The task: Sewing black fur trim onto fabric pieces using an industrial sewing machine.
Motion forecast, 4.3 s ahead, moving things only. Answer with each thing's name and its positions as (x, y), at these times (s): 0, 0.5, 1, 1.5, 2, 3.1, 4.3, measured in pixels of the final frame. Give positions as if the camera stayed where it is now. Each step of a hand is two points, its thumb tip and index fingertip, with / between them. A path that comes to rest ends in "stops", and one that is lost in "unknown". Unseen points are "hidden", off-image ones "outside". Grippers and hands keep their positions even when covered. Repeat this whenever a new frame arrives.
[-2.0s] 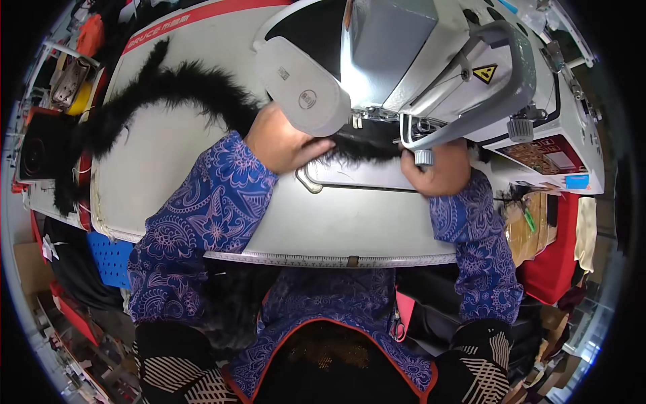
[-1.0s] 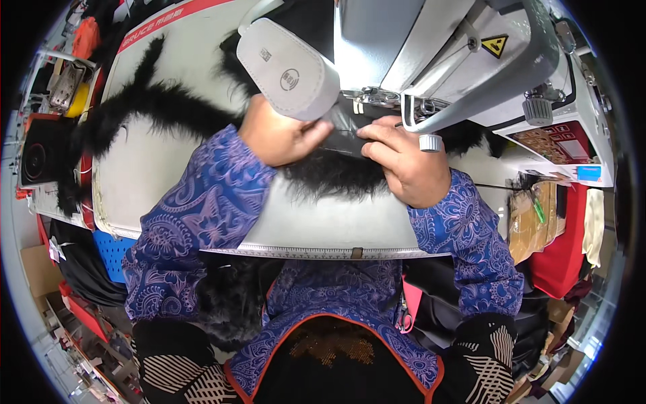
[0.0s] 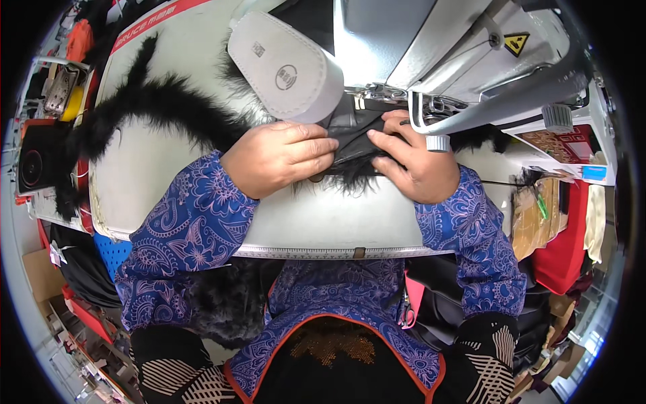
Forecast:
black fabric garment: (351, 131) (365, 127) (362, 132) (367, 134) (364, 134) (348, 126) (324, 138)
long black fur trim strip: (192, 111) (196, 111) (194, 101) (198, 109) (197, 110) (170, 88) (145, 144)
left hand: (307, 164)/(326, 154) (323, 162)/(332, 147) (323, 145)/(333, 135) (323, 170)/(333, 165) (324, 170)/(340, 161) (318, 75)/(326, 52) (291, 116)/(291, 87)
right hand: (384, 159)/(375, 137) (392, 164)/(382, 151) (388, 167)/(381, 145) (403, 166)/(396, 152) (399, 178)/(388, 147) (387, 162)/(370, 151) (367, 179)/(352, 162)

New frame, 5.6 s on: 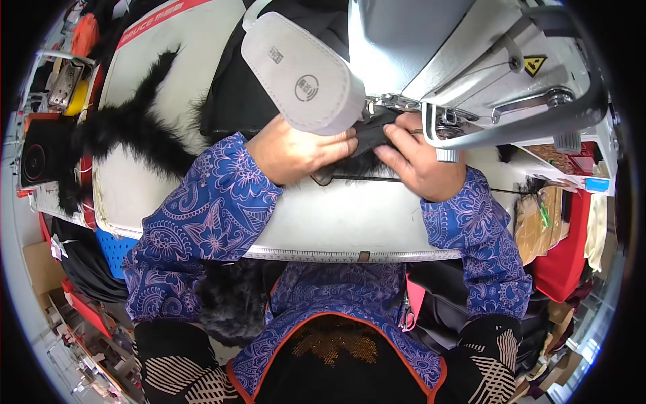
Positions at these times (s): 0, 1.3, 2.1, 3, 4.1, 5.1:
black fabric garment: (247, 91) (307, 41) (306, 53) (314, 44) stops
long black fur trim strip: (164, 146) (166, 135) (161, 126) (166, 127) stops
left hand: (323, 152)/(346, 136) (322, 116)/(331, 108) (315, 155)/(334, 147) (324, 137)/(334, 121) (330, 136)/(348, 125) (339, 155)/(352, 137)
right hand: (387, 159)/(391, 134) (383, 170)/(370, 148) (378, 177)/(381, 161) (383, 149)/(380, 127) (383, 143)/(394, 128) (395, 155)/(378, 138)

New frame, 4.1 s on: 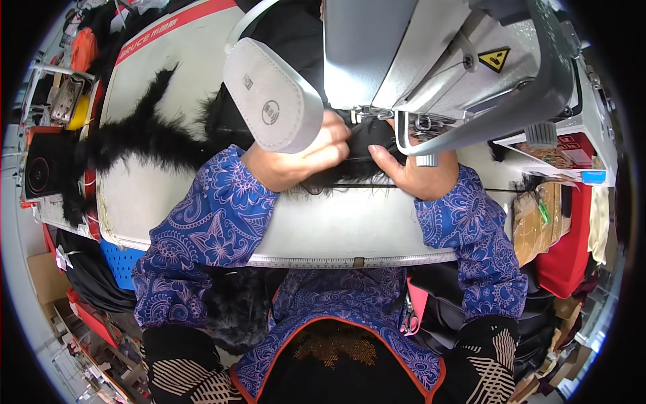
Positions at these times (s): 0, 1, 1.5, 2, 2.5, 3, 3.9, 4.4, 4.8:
long black fur trim strip: (167, 143) (169, 144) (169, 138) (170, 136) (169, 131) (170, 130) (173, 133) (176, 158) (169, 151)
left hand: (321, 146)/(338, 134) (331, 164)/(342, 146) (333, 152)/(336, 129) (331, 159)/(331, 129) (318, 146)/(322, 120) (324, 142)/(329, 128) (318, 128)/(331, 104) (308, 163)/(312, 149) (299, 144)/(293, 114)
right hand: (374, 149)/(385, 135) (387, 160)/(368, 145) (389, 155)/(371, 136) (387, 159)/(374, 136) (381, 163)/(382, 148) (382, 159)/(380, 148) (390, 143)/(373, 133) (389, 150)/(390, 142) (391, 144)/(380, 128)

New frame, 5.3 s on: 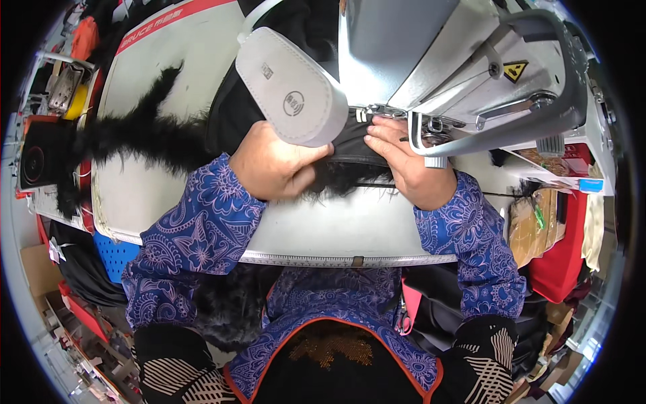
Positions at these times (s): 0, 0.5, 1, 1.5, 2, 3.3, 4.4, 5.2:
left hand: (300, 158)/(325, 144) (315, 139)/(324, 126) (293, 142)/(321, 123) (306, 152)/(341, 129) (304, 171)/(327, 143) (324, 184)/(332, 141) (328, 195)/(346, 141) (330, 183)/(346, 133)
right hand: (391, 153)/(369, 137) (389, 153)/(373, 140) (397, 154)/(379, 139) (385, 150)/(369, 138) (395, 151)/(365, 142) (402, 148)/(369, 138) (406, 155)/(371, 136) (405, 147)/(370, 130)

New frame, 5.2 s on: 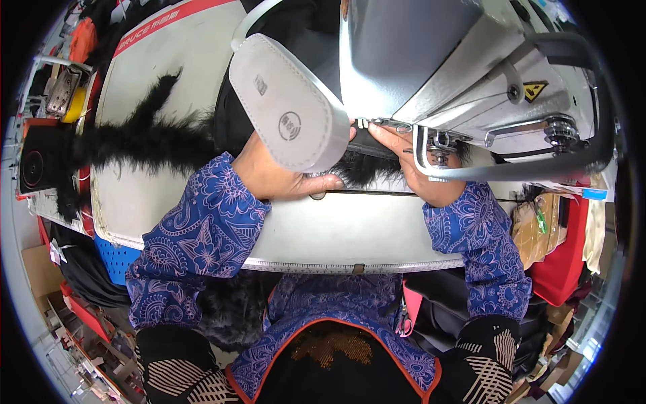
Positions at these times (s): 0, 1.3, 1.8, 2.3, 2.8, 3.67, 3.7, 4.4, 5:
black fabric garment: (315, 59) (325, 54) (274, 135) (319, 55) (316, 55) (256, 119) (256, 119) (255, 116) (319, 56)
long black fur trim strip: (174, 145) (137, 141) (144, 174) (166, 173) (174, 177) (167, 181) (167, 181) (171, 175) (170, 174)
left hand: (333, 188)/(349, 137) (296, 60)/(309, 44) (247, 133)/(254, 115) (327, 158)/(339, 125) (327, 182)/(345, 161) (323, 178)/(345, 153) (325, 176)/(347, 151) (339, 152)/(351, 133) (335, 161)/(349, 143)
right hand: (408, 151)/(374, 134) (406, 143)/(379, 136) (400, 164)/(378, 157) (410, 160)/(401, 143) (392, 162)/(388, 136) (392, 179)/(361, 157) (394, 178)/(362, 155) (407, 157)/(374, 137) (401, 158)/(373, 141)

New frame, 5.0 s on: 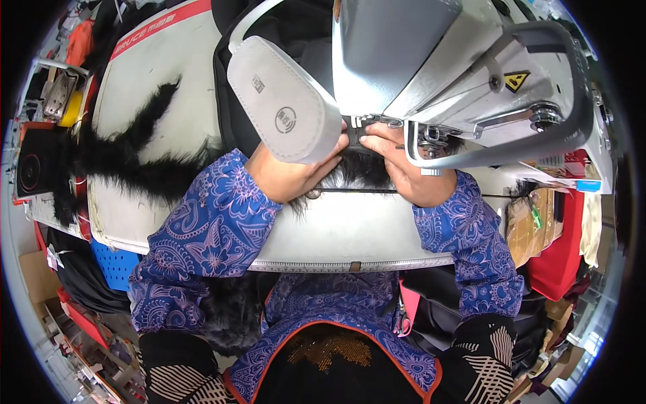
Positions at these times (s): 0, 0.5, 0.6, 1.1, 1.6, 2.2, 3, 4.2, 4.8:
long black fur trim strip: (167, 177) (167, 182) (168, 184) (166, 181) (167, 183) (167, 178) (168, 178) (175, 164) (177, 156)
left hand: (328, 161)/(342, 144) (328, 164)/(344, 150) (328, 155)/(342, 145) (333, 148)/(347, 135) (316, 173)/(344, 148) (325, 160)/(338, 143) (296, 142)/(313, 126) (310, 153)/(329, 143) (311, 157)/(337, 149)
right hand: (394, 157)/(365, 141) (384, 165)/(371, 142) (376, 172)/(372, 142) (377, 153)/(367, 141) (387, 160)/(363, 147) (400, 154)/(365, 130) (410, 156)/(372, 132) (388, 164)/(369, 147) (388, 171)/(373, 153)

